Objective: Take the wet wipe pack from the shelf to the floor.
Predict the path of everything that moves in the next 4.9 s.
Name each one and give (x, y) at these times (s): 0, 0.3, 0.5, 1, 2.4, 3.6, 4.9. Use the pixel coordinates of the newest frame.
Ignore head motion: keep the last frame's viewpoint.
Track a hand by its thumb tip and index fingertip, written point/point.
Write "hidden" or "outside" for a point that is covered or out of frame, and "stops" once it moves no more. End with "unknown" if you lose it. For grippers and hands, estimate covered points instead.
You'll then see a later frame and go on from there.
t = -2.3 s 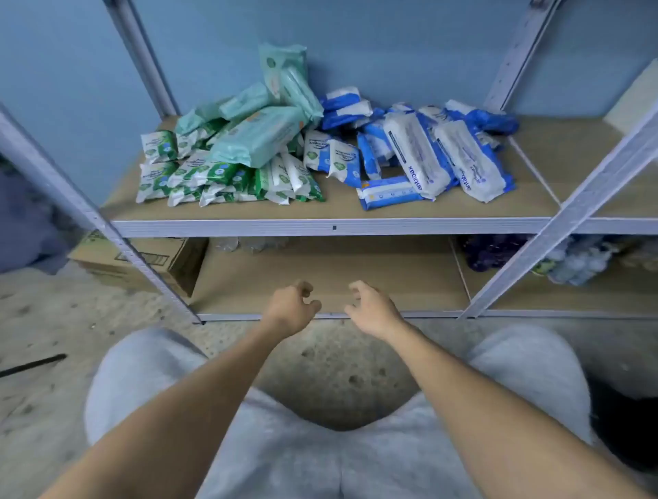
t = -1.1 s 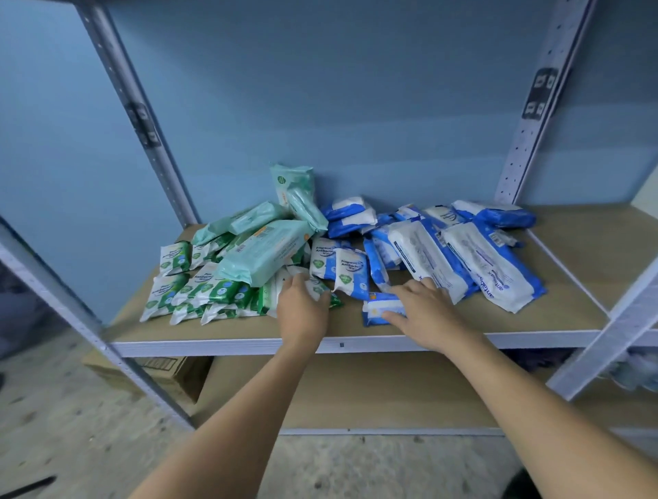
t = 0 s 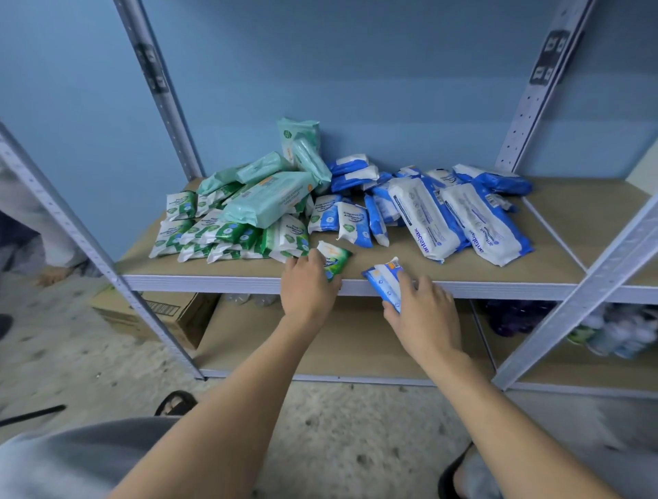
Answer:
small green wet wipe pack: (332, 259) (329, 307) (323, 353) (309, 415) (313, 430) stops
small blue wet wipe pack: (387, 283) (380, 343) (367, 380) (363, 418) (366, 424) stops
small green wet wipe pack: (292, 236) (292, 236) (292, 236) (292, 236) (292, 236) (299, 236) (319, 270)
small blue wet wipe pack: (354, 223) (354, 223) (354, 223) (354, 223) (354, 223) (349, 221) (366, 271)
left hand: (339, 272)/(319, 260) (327, 334)/(315, 317) (323, 375)/(312, 360) (310, 427)/(300, 421) (333, 355)/(330, 338) (293, 240)/(287, 236) (326, 290)/(317, 264)
right hand: (388, 314)/(405, 286) (376, 362)/(390, 326) (368, 394)/(377, 363) (367, 431)/(375, 408) (359, 353)/(363, 336) (334, 235)/(358, 229) (365, 296)/(368, 268)

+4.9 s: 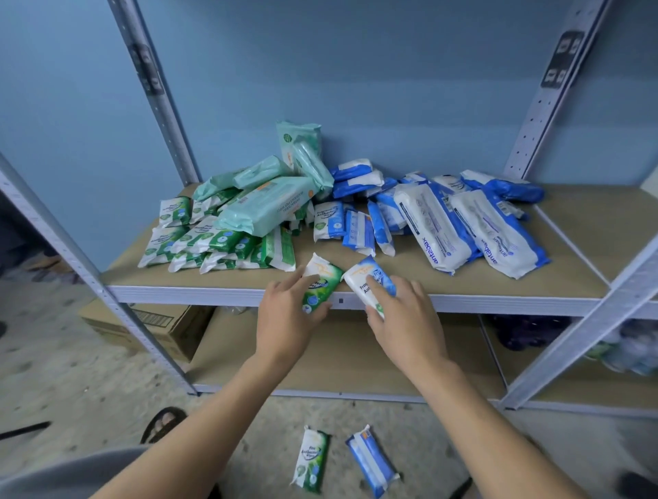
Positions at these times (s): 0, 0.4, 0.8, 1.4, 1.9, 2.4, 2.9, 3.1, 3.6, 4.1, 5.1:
small green wet wipe pack: (320, 282) (304, 355) (291, 426) (292, 447) (288, 452) stops
small blue wet wipe pack: (370, 284) (352, 359) (353, 433) (358, 452) stops
small green wet wipe pack: (278, 249) (278, 249) (278, 249) (278, 249) (278, 249) (278, 249) (278, 249) (278, 249) (291, 249) (291, 271) (309, 266)
small blue wet wipe pack: (380, 226) (380, 226) (380, 226) (380, 226) (380, 226) (380, 226) (380, 226) (380, 226) (372, 222) (377, 250) (373, 260)
left hand: (327, 304)/(317, 276) (312, 379)/(296, 340) (296, 442)/(282, 409) (289, 466)/(291, 438) (302, 440)/(301, 424) (315, 362)/(315, 345) (287, 271)/(284, 257) (275, 262)/(271, 246) (284, 266)/(282, 255) (267, 296)/(276, 276) (322, 280)/(312, 258)
right hand: (369, 311)/(373, 281) (357, 389)/(354, 349) (356, 451)/(359, 423) (362, 481)/(360, 445) (352, 441)/(354, 426) (346, 348)/(347, 335) (380, 256)/(382, 242) (379, 244)/(384, 224) (374, 240)/(377, 238) (386, 271)/(389, 271) (368, 275)/(373, 245)

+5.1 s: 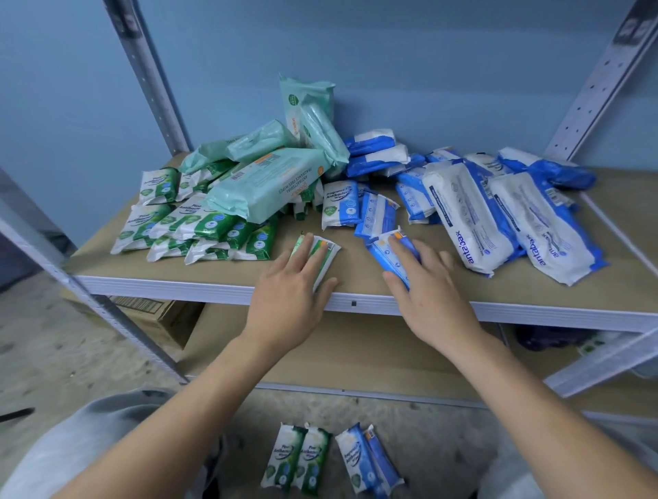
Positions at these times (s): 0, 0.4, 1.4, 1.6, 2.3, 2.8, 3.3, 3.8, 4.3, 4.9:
small green wet wipe pack: (317, 259) (324, 291) (331, 445) (334, 448) (327, 452) stops
small blue wet wipe pack: (394, 255) (381, 292) (382, 436) stops
small green wet wipe pack: (206, 225) (206, 225) (206, 225) (206, 225) (206, 225) (206, 225) (206, 225) (211, 223) (205, 231) (199, 270)
small blue wet wipe pack: (376, 216) (376, 216) (376, 216) (376, 216) (376, 216) (376, 216) (376, 216) (375, 215) (379, 236) (382, 276)
left hand: (332, 278)/(321, 249) (323, 321)/(335, 285) (337, 461)/(339, 441) (335, 467)/(338, 444) (319, 433)/(325, 415) (276, 351)/(278, 336) (211, 234)/(195, 217) (229, 222)/(203, 201) (212, 239)/(197, 215) (209, 296)/(187, 261)
right hand: (389, 273)/(395, 237) (381, 318)/(379, 280) (381, 463)/(373, 453) (381, 482)/(378, 470) (367, 439)/(370, 423) (359, 349)/(362, 316) (360, 246)/(365, 224) (345, 228)/(354, 224) (376, 253)/(383, 248) (387, 298)/(382, 268)

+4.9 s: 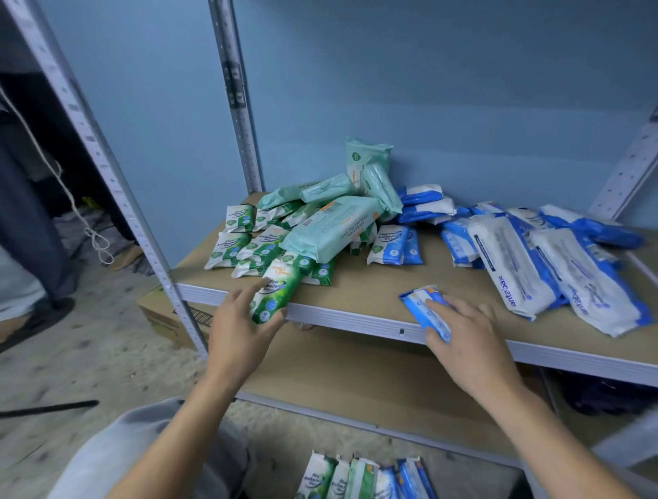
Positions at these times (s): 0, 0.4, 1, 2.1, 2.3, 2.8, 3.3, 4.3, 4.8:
small green wet wipe pack: (276, 288) (313, 382) (324, 468) (335, 476) stops
small blue wet wipe pack: (429, 311) (408, 386) (381, 474) (382, 482) stops
small green wet wipe pack: (300, 265) (300, 265) (300, 265) (300, 265) (300, 265) (300, 265) (300, 265) (296, 268) (286, 272)
small blue wet wipe pack: (389, 245) (389, 245) (389, 245) (389, 245) (389, 245) (389, 245) (389, 245) (391, 263) (392, 286)
left hand: (283, 310)/(269, 279) (316, 411)/(308, 368) (325, 486)/(310, 454) (343, 485)/(339, 460) (342, 451)/(338, 418) (303, 361)/(303, 328) (291, 276)/(284, 257) (273, 278)/(281, 271) (279, 271)/(274, 267)
right hand: (434, 329)/(430, 302) (413, 416)/(410, 378) (383, 486)/(383, 465) (379, 493)/(377, 470) (379, 458)/(378, 430) (392, 344)/(392, 318) (394, 277)/(395, 258) (404, 286)/(407, 287) (394, 301)/(396, 287)

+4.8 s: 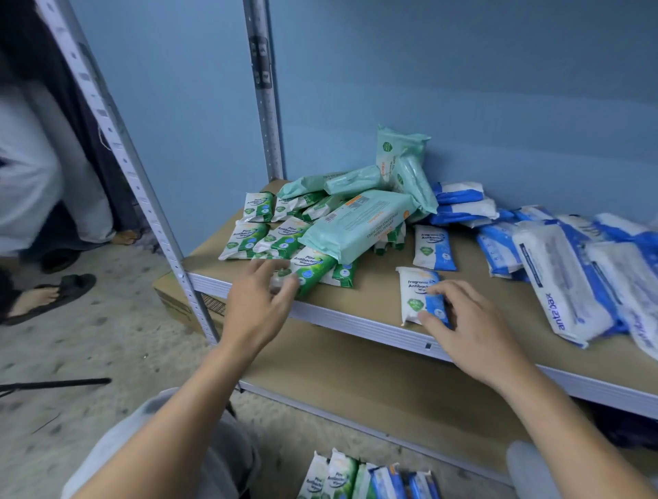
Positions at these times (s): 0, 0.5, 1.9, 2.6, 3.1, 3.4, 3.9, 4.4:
small green wet wipe pack: (305, 271) (312, 272) (317, 462) (320, 465) (316, 471) stops
small blue wet wipe pack: (423, 296) (408, 293) (385, 488) (377, 486) (378, 480) stops
left hand: (297, 270)/(293, 264) (324, 284)/(307, 259) (321, 475)/(312, 459) (316, 487)/(317, 475) (309, 455)/(308, 432) (293, 401)/(293, 375) (277, 288)/(272, 269) (296, 243)/(283, 230)
right hand: (423, 312)/(426, 297) (407, 308)/(413, 275) (380, 495)/(381, 491) outside/(381, 482) (361, 450)/(361, 427) (350, 391)/(350, 370) (347, 294)/(351, 285) (359, 284)/(361, 284)

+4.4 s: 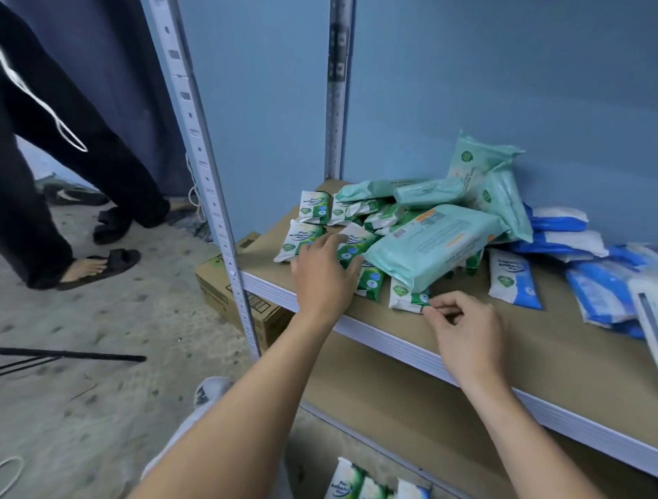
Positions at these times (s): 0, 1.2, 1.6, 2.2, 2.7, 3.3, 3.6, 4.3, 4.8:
small green wet wipe pack: (352, 245) (339, 266) (350, 332) (379, 460) outside outside stops
small green wet wipe pack: (409, 296) (457, 313) (462, 362) (451, 482) outside outside outside stops
left hand: (360, 255)/(346, 238) (345, 287)/(338, 257) (355, 366)/(348, 320) (383, 491)/(373, 442) outside/(378, 493) outside/(381, 498) outside (532, 463)/(535, 439) outside
right hand: (427, 310)/(431, 312) (454, 328)/(469, 297) (465, 391)/(475, 342) outside/(461, 469) outside outside outside outside/(650, 460) outside

